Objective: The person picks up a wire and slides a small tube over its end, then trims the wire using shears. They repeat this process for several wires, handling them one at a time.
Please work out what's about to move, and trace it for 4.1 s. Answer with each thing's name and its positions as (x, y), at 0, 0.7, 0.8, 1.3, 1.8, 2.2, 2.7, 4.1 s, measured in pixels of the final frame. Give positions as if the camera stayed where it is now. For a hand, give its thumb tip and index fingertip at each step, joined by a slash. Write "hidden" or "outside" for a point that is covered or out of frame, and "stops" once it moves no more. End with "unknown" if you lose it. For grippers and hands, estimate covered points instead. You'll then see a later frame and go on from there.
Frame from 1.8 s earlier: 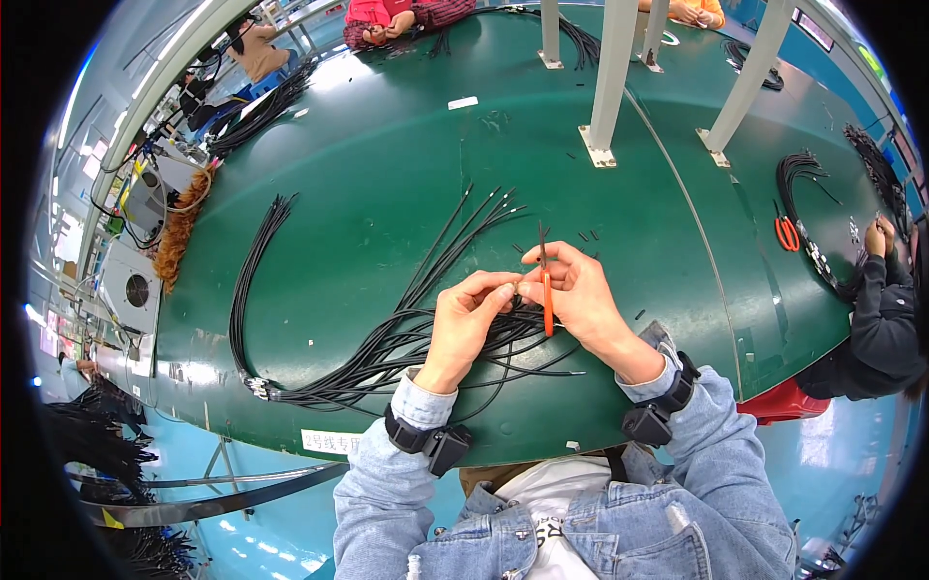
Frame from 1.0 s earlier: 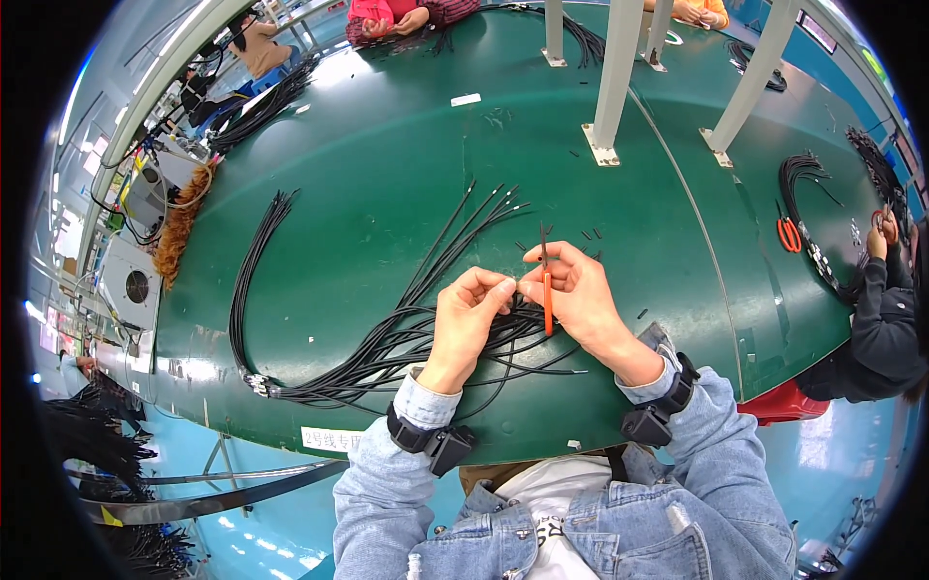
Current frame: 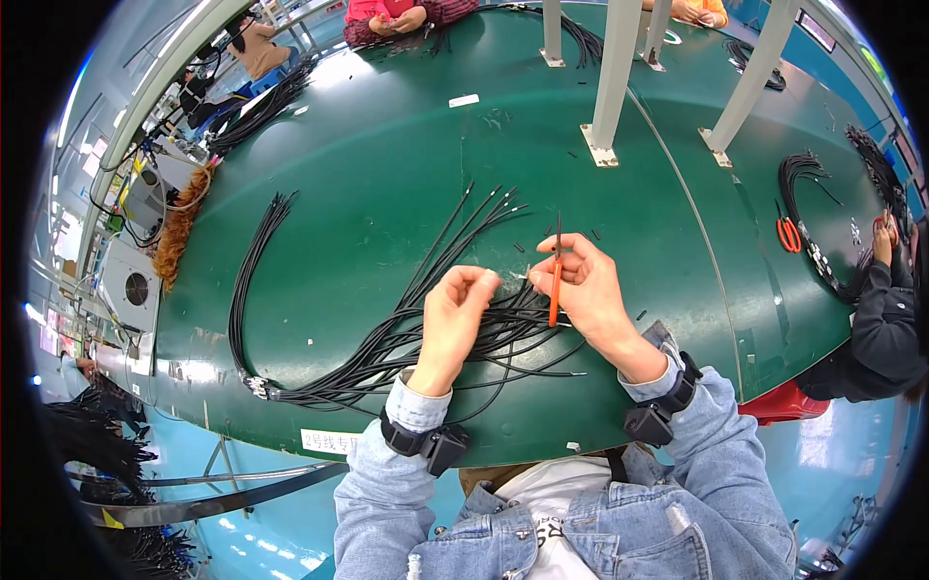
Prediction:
left hand: (496, 280)/(498, 281) (516, 299)/(520, 297) (515, 298)/(519, 297) (516, 298)/(520, 297) (514, 297)/(518, 297) (510, 293)/(512, 293) (520, 289)/(523, 283) (510, 293)/(510, 283)

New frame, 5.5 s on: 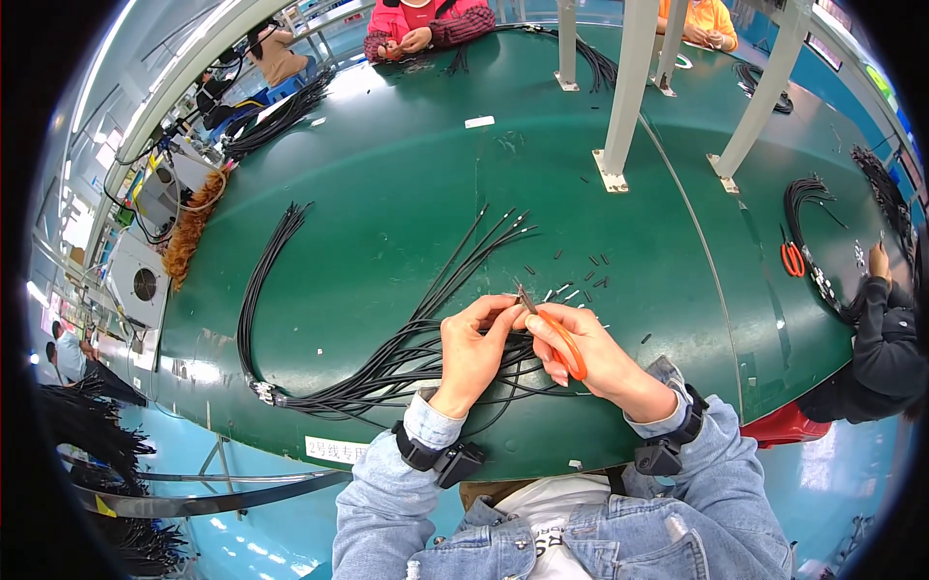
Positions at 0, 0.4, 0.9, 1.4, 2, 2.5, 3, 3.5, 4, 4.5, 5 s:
orange-handled shears: (553, 329) (557, 322) (549, 329) (550, 330) (579, 292) (568, 287) (560, 299) (567, 298) (566, 298) (571, 300) (555, 328)
left hand: (517, 313)/(516, 304) (510, 308)/(507, 299) (517, 312)/(515, 304) (516, 314)/(514, 307) (516, 309)/(512, 306) (520, 314)/(520, 311) (521, 315)/(520, 311) (524, 316)/(519, 314) (521, 314)/(516, 307) (510, 305)/(515, 305) (496, 299)/(511, 302)
right hand: (534, 319)/(520, 332) (542, 311)/(523, 324) (534, 321)/(516, 337) (532, 322)/(518, 339) (556, 299)/(546, 288) (539, 297)/(545, 261) (534, 306)/(540, 265) (538, 299)/(547, 268) (543, 297)/(547, 267) (545, 293)/(548, 267) (556, 309)/(523, 335)

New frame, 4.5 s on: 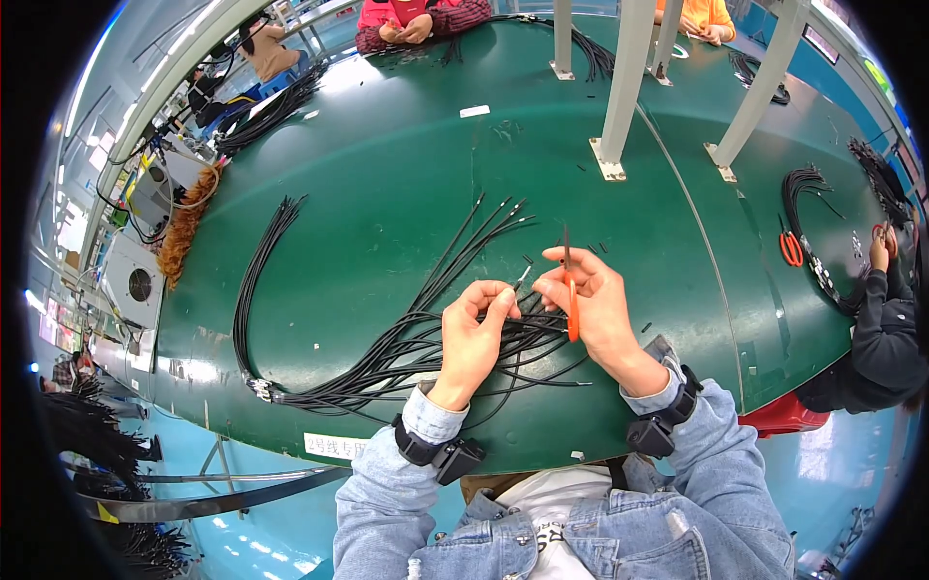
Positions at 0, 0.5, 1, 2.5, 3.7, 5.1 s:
orange-handled shears: (570, 289) (555, 317) (546, 319) (560, 277) (604, 246) (571, 281)
black wire: (515, 287) (503, 284) (502, 290) (521, 301) (459, 204) (462, 228)
left hand: (509, 295)/(513, 295) (494, 288)/(509, 291) (496, 290)/(511, 295) (517, 301)/(523, 304) (452, 217)/(445, 212) (531, 301)/(535, 306)
right hand: (544, 282)/(546, 256) (556, 298)/(522, 325) (544, 295)/(511, 329) (529, 287)/(537, 253) (584, 240)/(585, 221) (549, 280)/(554, 253)

